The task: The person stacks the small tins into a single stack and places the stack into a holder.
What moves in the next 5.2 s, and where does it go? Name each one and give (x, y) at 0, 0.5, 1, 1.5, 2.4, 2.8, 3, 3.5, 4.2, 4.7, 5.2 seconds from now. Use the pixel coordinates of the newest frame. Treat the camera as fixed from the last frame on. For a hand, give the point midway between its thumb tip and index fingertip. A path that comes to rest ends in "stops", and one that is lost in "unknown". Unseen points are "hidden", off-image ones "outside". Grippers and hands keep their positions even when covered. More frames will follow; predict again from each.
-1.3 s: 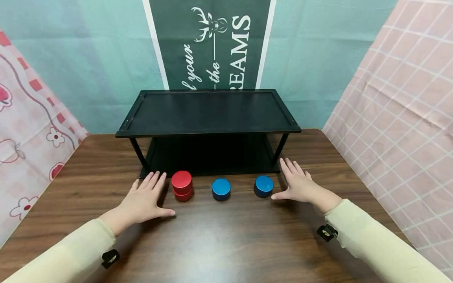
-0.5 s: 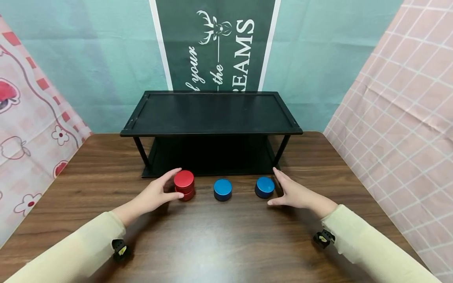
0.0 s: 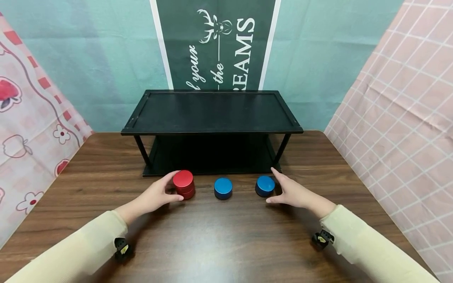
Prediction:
round blue tin: (265, 186) (265, 186) (266, 186) (267, 184) (268, 175) (269, 173) (270, 171) (270, 168) (271, 166) (269, 168) (264, 168)
right hand: (275, 185) (272, 186) (272, 186) (274, 183) (275, 175) (275, 173) (275, 171) (276, 168) (276, 166) (274, 168) (270, 168)

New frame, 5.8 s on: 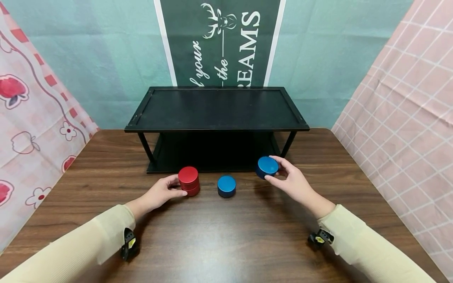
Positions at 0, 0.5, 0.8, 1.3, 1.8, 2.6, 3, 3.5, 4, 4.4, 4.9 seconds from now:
round blue tin: (267, 167) (261, 167) (257, 168) (250, 168) (242, 168) (230, 168) (225, 167) (211, 167) (196, 167) (189, 168) (187, 169)
right hand: (273, 168) (266, 167) (262, 167) (255, 169) (247, 168) (235, 168) (230, 167) (215, 166) (199, 167) (192, 167) (191, 167)

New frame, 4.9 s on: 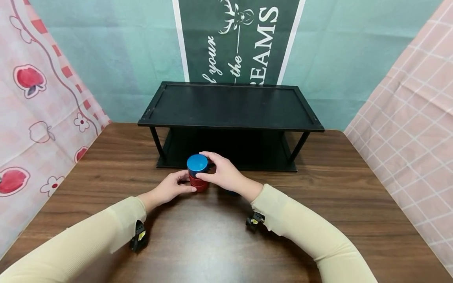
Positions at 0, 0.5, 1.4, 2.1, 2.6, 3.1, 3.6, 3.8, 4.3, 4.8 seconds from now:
round blue tin: (237, 190) (237, 190) (238, 185) (238, 178) (236, 171) (235, 171) (232, 165) (231, 161) (226, 157) (218, 154)
right hand: (202, 165) (203, 164) (239, 181) (239, 178) (238, 170) (238, 169) (236, 163) (234, 160) (230, 155) (220, 151)

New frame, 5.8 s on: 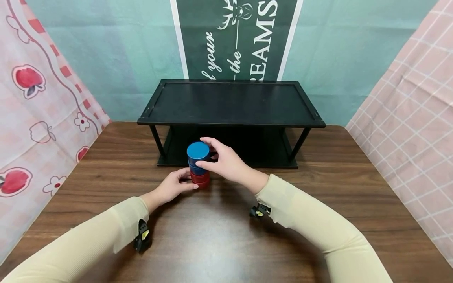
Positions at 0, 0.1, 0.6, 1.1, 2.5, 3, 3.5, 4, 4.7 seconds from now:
pair of stacked red tins: (201, 180) (201, 180) (201, 180) (204, 179) (238, 172) (240, 154) (243, 125) (245, 109) (241, 102)
round blue tin: (199, 169) (199, 169) (199, 169) (206, 169) (244, 162) (247, 143) (250, 107) (251, 88) (245, 80)
round blue tin: (198, 154) (198, 154) (198, 154) (202, 155) (242, 143) (244, 118) (248, 80) (251, 63) (245, 59)
left hand: (201, 179) (202, 179) (202, 179) (206, 181) (239, 174) (242, 158) (244, 128) (246, 112) (242, 103)
right hand: (202, 151) (202, 151) (212, 167) (207, 178) (242, 173) (244, 157) (249, 126) (251, 109) (247, 103)

